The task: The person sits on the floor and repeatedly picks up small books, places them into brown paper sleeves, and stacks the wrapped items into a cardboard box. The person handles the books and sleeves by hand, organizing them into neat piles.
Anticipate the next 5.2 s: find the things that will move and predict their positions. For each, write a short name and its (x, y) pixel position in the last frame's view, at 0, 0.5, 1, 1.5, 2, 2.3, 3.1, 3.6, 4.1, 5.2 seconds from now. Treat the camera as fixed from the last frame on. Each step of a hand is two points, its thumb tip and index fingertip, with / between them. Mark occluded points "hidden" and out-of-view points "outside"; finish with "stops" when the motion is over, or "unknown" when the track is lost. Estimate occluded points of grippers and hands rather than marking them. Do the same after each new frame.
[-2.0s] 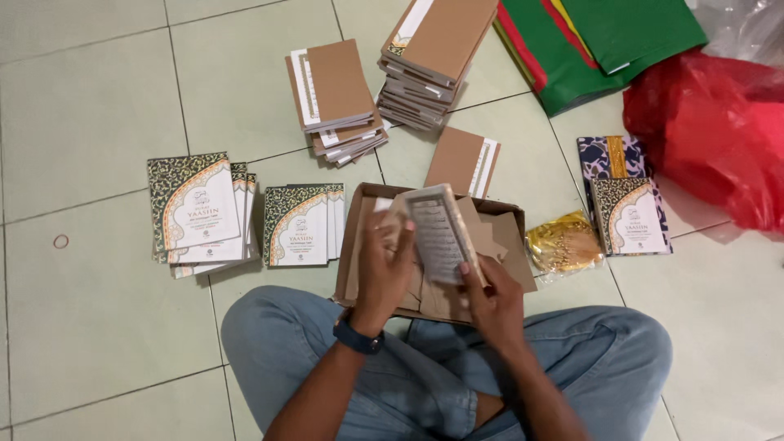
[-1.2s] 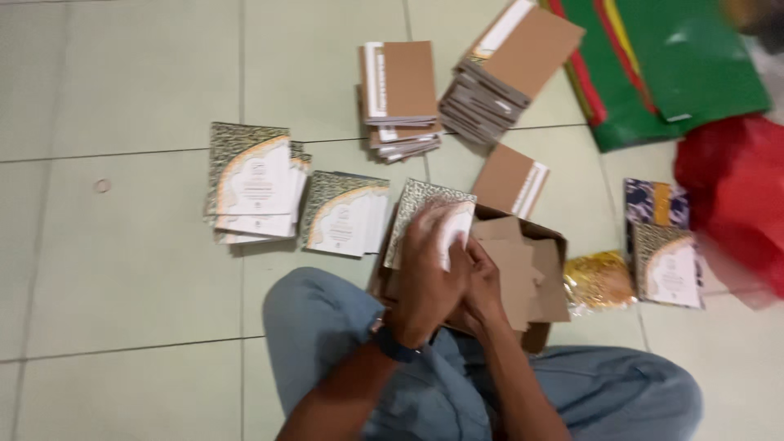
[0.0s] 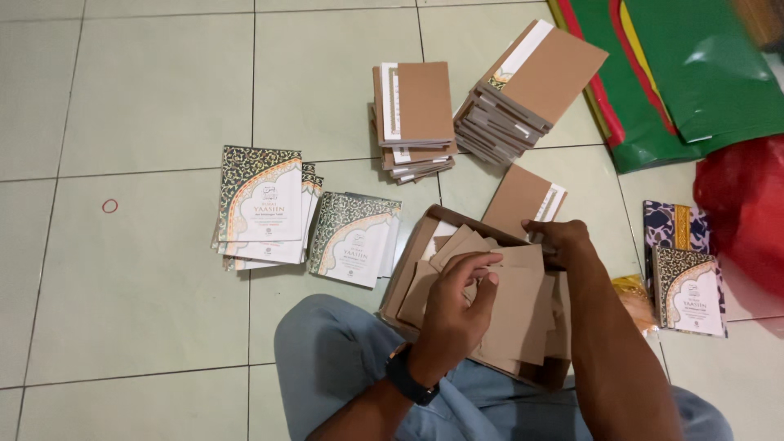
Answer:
Yaasiin booklet: (526, 202) (556, 204) (536, 287) (505, 282) (501, 301) (517, 303) (515, 304) (508, 304) (537, 308) (519, 305)
Yaasiin booklet: hidden hidden hidden (681, 305) (641, 315) (715, 330) stops
brown paper sheet: (518, 200) (547, 204) (525, 286) (496, 280) (489, 298) (507, 301) (565, 306) (577, 326) (583, 330) (585, 335)
brown paper sheet: hidden hidden hidden (691, 309) (645, 318) (724, 334) stops
left hand: (492, 276)/(500, 257) (493, 280)/(501, 260) (524, 285)/(505, 255) (488, 265)/(485, 241) (496, 272)/(466, 261) (513, 280)/(476, 260) (529, 292)/(524, 325) (546, 288)/(524, 305) (551, 312)/(542, 311) (529, 295)/(526, 277)
right hand: (520, 223)/(546, 234) (570, 212)/(575, 211) (580, 287)/(552, 279) (699, 310)/(702, 310) (631, 313)/(652, 302) (546, 308)/(542, 288) (557, 314)/(558, 321) (573, 309)/(579, 320) (602, 310)/(600, 313) (621, 307)/(604, 305)

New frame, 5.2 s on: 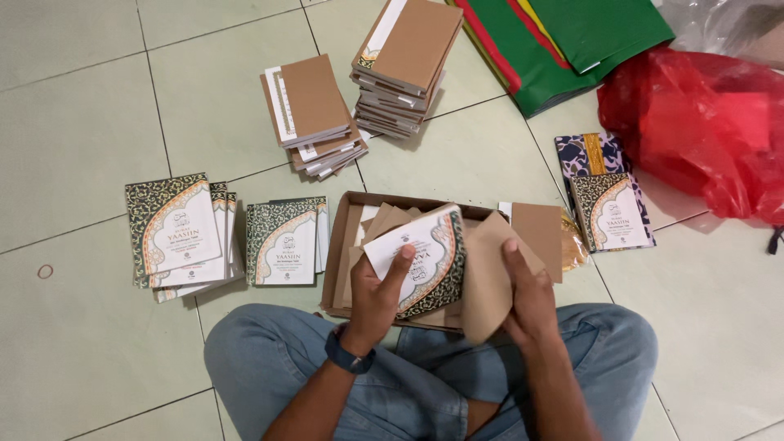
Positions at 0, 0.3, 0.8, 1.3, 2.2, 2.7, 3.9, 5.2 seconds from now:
Yaasiin booklet: (419, 262) (405, 249) (394, 264) (395, 262) (353, 246) (383, 262) (419, 277) (410, 265)
brown paper sheet: (495, 274) (483, 240) (510, 252) (520, 252) (565, 239) (459, 262) hidden hidden
left hand: (410, 250)/(413, 234) (403, 248)/(394, 231) (374, 246)/(379, 228) (370, 250)/(376, 229) (308, 236)/(306, 214) (356, 231)/(353, 229) (411, 239)/(433, 261) (388, 241)/(395, 235)
right hand: (510, 240)/(502, 242) (453, 262)/(465, 289) (481, 266)/(476, 272) (494, 264)/(493, 255) (546, 233)/(542, 240) (451, 276)/(484, 250) (466, 258)/(470, 245) (497, 240)/(491, 241)

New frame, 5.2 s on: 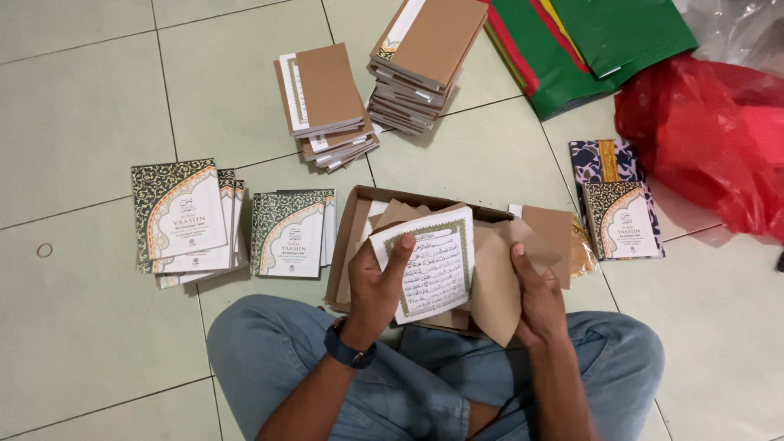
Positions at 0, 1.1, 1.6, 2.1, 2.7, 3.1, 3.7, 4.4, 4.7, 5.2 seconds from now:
Yaasiin booklet: (426, 263) (398, 249) (402, 242) (366, 237) (284, 235) stops
Yaasiin booklet: (548, 243) (548, 243) (548, 243) (548, 243) (548, 243) (546, 239) (554, 239) (439, 267) (438, 258) (432, 284)
brown paper sheet: (505, 277) (472, 264) (472, 264) (472, 264) (472, 264) (472, 264) (472, 264) hidden hidden hidden
brown paper sheet: (549, 244) (549, 244) (549, 244) (549, 244) (549, 244) (547, 240) (559, 240) (448, 258) (473, 264) (495, 280)
left hand: (406, 238)/(412, 232) (366, 208)/(370, 204) (383, 230)/(389, 243) (409, 259)/(397, 227) (406, 256)/(419, 237) (428, 271)/(440, 253) (444, 273)/(451, 256) (427, 252)/(439, 280) (444, 260)/(434, 301) (417, 245)/(415, 284)
right hand: (515, 243)/(508, 243) (453, 270)/(448, 253) (389, 296)/(399, 251) (404, 259)/(395, 244) (397, 235)/(407, 216) (525, 249)/(568, 231) (565, 229)/(579, 232) (433, 273)/(450, 235) (458, 264)/(466, 240) (502, 258)/(504, 268)

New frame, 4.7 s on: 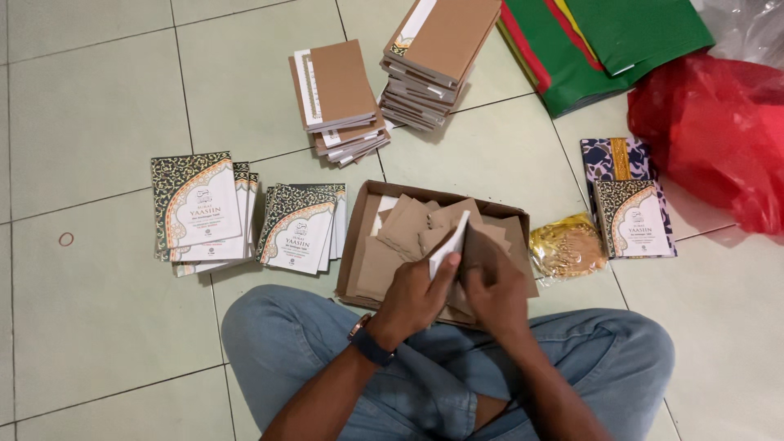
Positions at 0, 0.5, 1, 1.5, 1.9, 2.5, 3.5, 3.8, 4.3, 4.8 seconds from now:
Yaasiin booklet: (448, 251) (442, 276) (445, 277) (443, 276) (443, 270) (436, 267) (413, 257) (381, 244) (423, 253) (472, 268)
brown paper sheet: (483, 257) (504, 274) (507, 275) (508, 275) (510, 271) (507, 267) (515, 259) (521, 256) (479, 246) hidden
left hand: (454, 253)/(444, 293) (427, 237)/(425, 277) (431, 237)/(432, 280) (425, 244)/(431, 283) (417, 244)/(430, 279) (409, 248)/(422, 277) (352, 248)/(379, 238) (304, 224)/(317, 195) (377, 217)/(398, 211) (432, 230)/(432, 237)
right hand: (468, 257)/(476, 234) (511, 252)/(513, 263) (508, 237)/(509, 253) (510, 238)/(507, 249) (511, 233)/(504, 242) (508, 229)/(499, 237) (524, 229)/(520, 239) (542, 228)/(540, 238) (470, 260)/(488, 223) (496, 247)/(509, 223)

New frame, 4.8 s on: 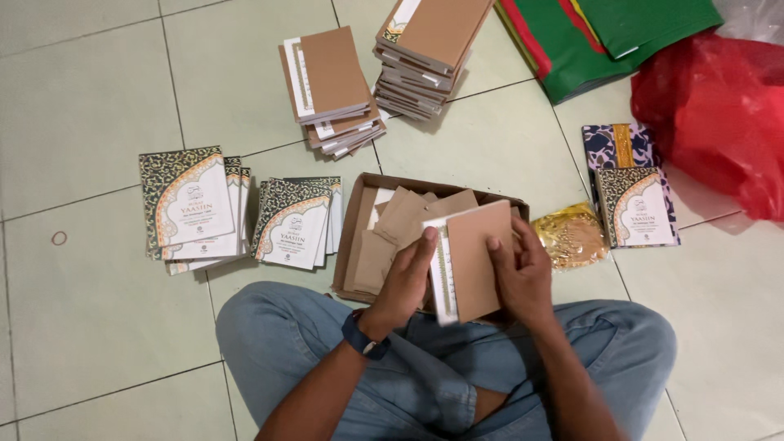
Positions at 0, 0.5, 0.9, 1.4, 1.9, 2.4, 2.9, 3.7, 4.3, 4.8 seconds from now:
Yaasiin booklet: (469, 262) (442, 263) (439, 257) (448, 259) (409, 246) (403, 233) (394, 219) (278, 223) stops
brown paper sheet: (480, 260) (497, 259) (509, 260) (505, 260) (545, 240) (463, 256) stops
left hand: (427, 223)/(429, 231) (420, 222)/(442, 255) (445, 234)/(439, 230) (448, 239)/(441, 242) (391, 226)/(379, 209) (373, 202)/(357, 179) (401, 215)/(367, 192) (362, 230)/(379, 218) (416, 237)/(428, 227) (428, 242)/(442, 234)
right hand: (495, 239)/(508, 214) (485, 253)/(490, 238) (518, 224)/(504, 236) (515, 224)/(499, 234) (567, 206)/(556, 214) (478, 234)/(503, 214) (405, 238)/(407, 215) (549, 193)/(561, 183) (628, 233)/(680, 238) (681, 215)/(691, 211)

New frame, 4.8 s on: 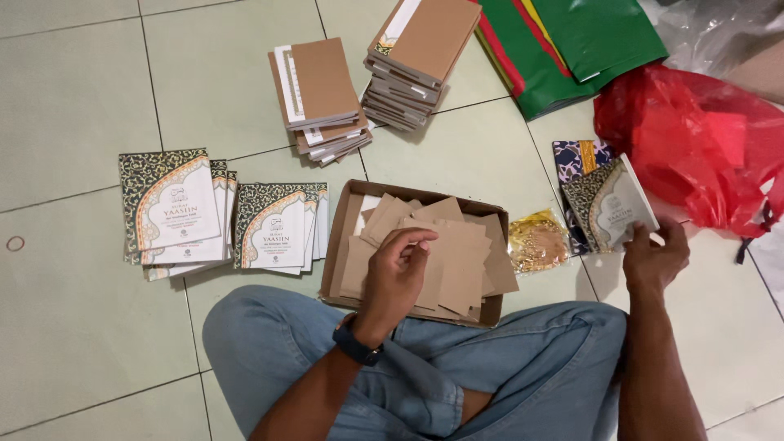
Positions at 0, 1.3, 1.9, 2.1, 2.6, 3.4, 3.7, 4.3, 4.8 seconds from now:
Yaasiin booklet: (610, 203) (386, 216) (268, 219) stops
Yaasiin booklet: hidden (439, 255) (395, 237) (414, 246) (436, 256) (434, 268) (440, 267) (441, 263) (416, 245)
brown paper sheet: hidden (428, 260) (384, 242) (409, 247) (445, 246) (495, 267) (498, 271) (501, 267) (496, 263)
left hand: (424, 244)/(437, 236) (442, 256)/(431, 242) (370, 204)/(383, 233) (371, 217)/(390, 229) (418, 238)/(419, 276) (433, 233)/(422, 274) (437, 227)/(429, 268) (427, 229)/(432, 271) (381, 216)/(417, 225)
right hand: (642, 223)/(650, 219) (456, 252)/(455, 245) (382, 230)/(375, 219) (474, 226)/(446, 223) (423, 298)/(430, 264) (493, 240)/(495, 252) (498, 241)/(498, 250) (503, 238)/(495, 238) (497, 238)/(486, 236)

